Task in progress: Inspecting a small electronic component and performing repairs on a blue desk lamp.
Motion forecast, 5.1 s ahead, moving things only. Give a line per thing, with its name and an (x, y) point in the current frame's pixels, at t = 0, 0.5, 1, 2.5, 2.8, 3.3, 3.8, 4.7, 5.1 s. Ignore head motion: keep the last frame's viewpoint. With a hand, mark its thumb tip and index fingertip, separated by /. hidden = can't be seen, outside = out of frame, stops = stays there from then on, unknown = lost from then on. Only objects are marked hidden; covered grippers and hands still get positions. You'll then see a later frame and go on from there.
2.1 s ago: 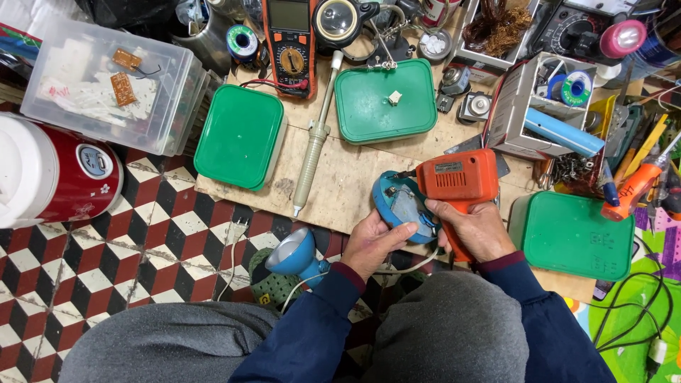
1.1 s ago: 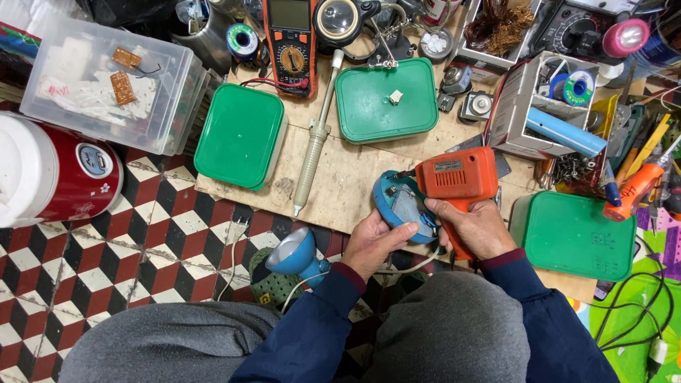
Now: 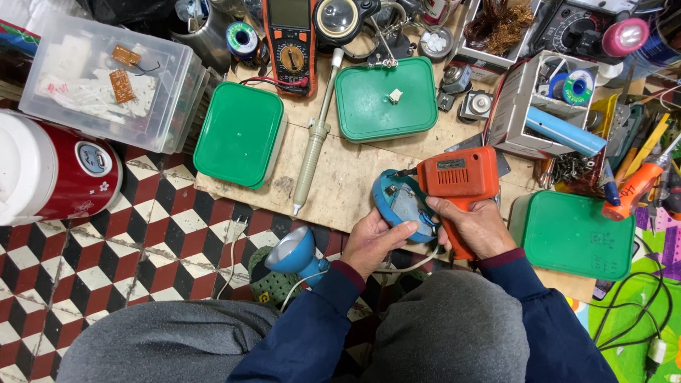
orange soldering gun: (460, 179) (460, 179) (461, 179) (462, 179) (464, 181) (471, 190) (586, 264) (620, 275) (604, 262)
blue desk lamp: (402, 206) (403, 207) (403, 206) (403, 206) (404, 207) (403, 206) (412, 212) (412, 222) (404, 225)
small black switch with wire stub: (390, 190) (390, 190) (390, 189) (391, 190) (392, 190) (392, 189) (398, 196) (397, 204) (388, 208)
left hand: (418, 227)/(406, 208) (418, 228)/(406, 207) (418, 228)/(407, 208) (420, 228)/(407, 208) (423, 228)/(411, 209) (421, 227)/(409, 209) (413, 234)/(414, 220) (410, 238)/(409, 224) (396, 242)/(399, 233)
right hand: (433, 199)/(438, 211) (433, 200)/(436, 208) (433, 199)/(437, 213) (436, 201)/(437, 209) (435, 199)/(436, 215) (440, 211)/(445, 225) (583, 282)/(544, 296) (599, 272)/(566, 283) (571, 263)/(553, 290)

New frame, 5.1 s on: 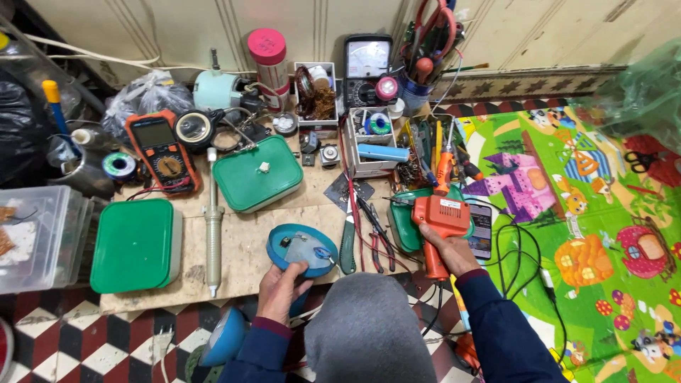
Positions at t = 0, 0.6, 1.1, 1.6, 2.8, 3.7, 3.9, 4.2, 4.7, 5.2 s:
orange soldering gun: (441, 218) (422, 207) stops
blue desk lamp: (302, 250) (260, 258) (243, 296) (241, 325) (231, 339) (234, 339) (236, 338) (241, 340) (248, 346) (254, 349)
small black switch with wire stub: (285, 243) (238, 251) (218, 288) (222, 305) (219, 309) (217, 314) (221, 314) (228, 314) (234, 319) (238, 323)
left hand: (300, 265)/(303, 259) (258, 287)/(262, 274) (235, 348)/(231, 303) (219, 350)/(225, 319) (205, 357)/(211, 332) (218, 361)/(213, 342) (221, 361)/(216, 343) (230, 361)/(224, 345) (225, 342)/(235, 321) (233, 340)/(231, 320)
right hand: (425, 228)/(431, 254) (395, 237)/(387, 236) (280, 271)/(279, 247) (246, 293)/(237, 283) (245, 298)/(239, 295) (239, 312)/(236, 302) (238, 318)/(237, 309) (235, 327)/(237, 300) (242, 325)/(245, 318) (248, 331)/(242, 321)

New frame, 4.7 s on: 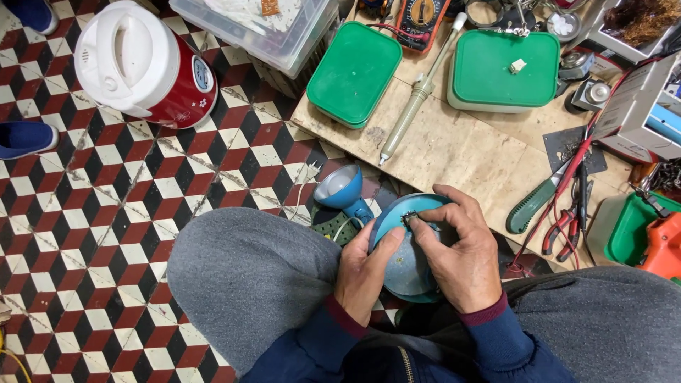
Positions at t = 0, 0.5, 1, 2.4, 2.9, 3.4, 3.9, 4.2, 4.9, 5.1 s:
blue desk lamp: (409, 251) (412, 258) (414, 256) (417, 262) (417, 269) (417, 259) (444, 249) (465, 172) (483, 163) (483, 163)
small black switch with wire stub: (410, 218) (410, 225) (413, 224) (416, 233) (419, 241) (399, 214) (378, 187) (414, 163) (557, 131) (634, 86)
left hand: (396, 234)/(404, 219) (400, 236)/(395, 214) (404, 236)/(407, 213) (390, 218)/(404, 207) (385, 230)/(395, 221) (389, 217)/(395, 210) (380, 198)/(370, 174) (412, 179)/(401, 155) (549, 146)/(549, 110) (634, 98)/(650, 44)
right hand: (415, 230)/(419, 225) (421, 239)/(417, 226) (419, 236)/(418, 230) (423, 233)/(424, 229) (421, 244)/(427, 242) (438, 214)/(427, 214) (445, 198)/(445, 203) (457, 174)/(466, 156) (599, 130)/(566, 119) (678, 92)/(651, 63)

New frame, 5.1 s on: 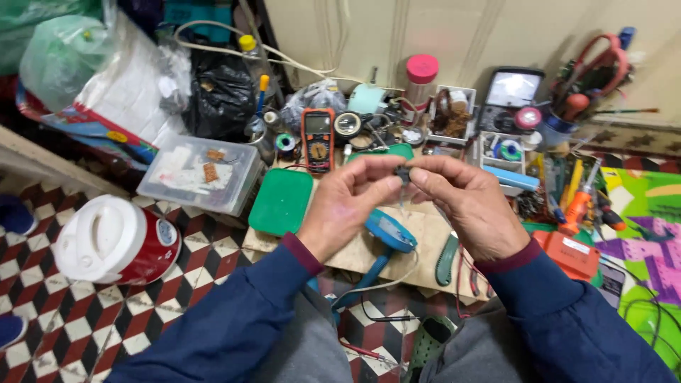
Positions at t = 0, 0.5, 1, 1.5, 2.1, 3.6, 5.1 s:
small black switch with wire stub: (402, 173) (428, 156) (402, 156) (406, 151) (408, 157) (400, 162) (403, 161)
left hand: (399, 180)/(399, 156) (426, 169)/(424, 145) (394, 157)/(397, 150) (397, 160)/(400, 148) (398, 163)/(403, 156) (390, 163)/(392, 157) (396, 165)/(395, 151)
right hand: (418, 172)/(409, 161) (433, 164)/(435, 143) (402, 164)/(403, 148) (415, 159)/(411, 147) (417, 159)/(415, 146) (410, 161)/(407, 154) (418, 165)/(406, 159)

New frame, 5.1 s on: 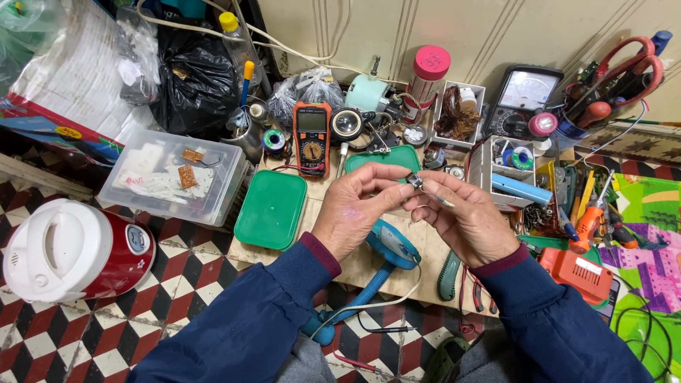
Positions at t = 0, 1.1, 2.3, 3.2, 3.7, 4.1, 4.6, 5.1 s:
small black switch with wire stub: (415, 182) (409, 186) (408, 187) (408, 186) (405, 184) (403, 186) (402, 188) (406, 181)
left hand: (409, 189)/(406, 170) (396, 181)/(399, 175) (401, 197)/(405, 177) (402, 197)/(404, 175) (401, 194)/(400, 175) (407, 197)/(404, 179) (403, 199)/(400, 180) (409, 193)/(397, 166)
right hand: (431, 187)/(417, 177) (424, 184)/(415, 180) (422, 185)/(420, 181) (420, 185)/(415, 176) (422, 186)/(413, 177) (413, 191)/(416, 177) (422, 185)/(420, 181) (422, 188)/(423, 179)

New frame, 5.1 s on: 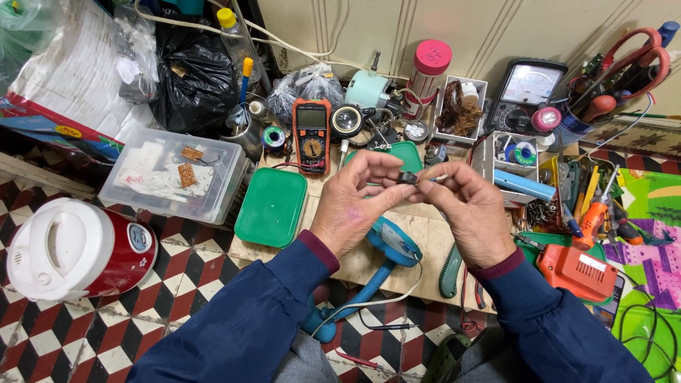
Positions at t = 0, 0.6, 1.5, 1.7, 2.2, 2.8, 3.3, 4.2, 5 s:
left hand: (411, 190)/(398, 163) (406, 191)/(401, 156) (413, 192)/(414, 173) (414, 190)/(413, 171) (416, 191)/(408, 176) stops
right hand: (424, 185)/(425, 176) (433, 176)/(427, 170) (430, 181)/(422, 177) (432, 178)/(420, 176) (434, 175)/(422, 179) (423, 188)/(419, 173) (422, 187)/(417, 177) (429, 183)/(421, 176) (427, 183)/(420, 180)

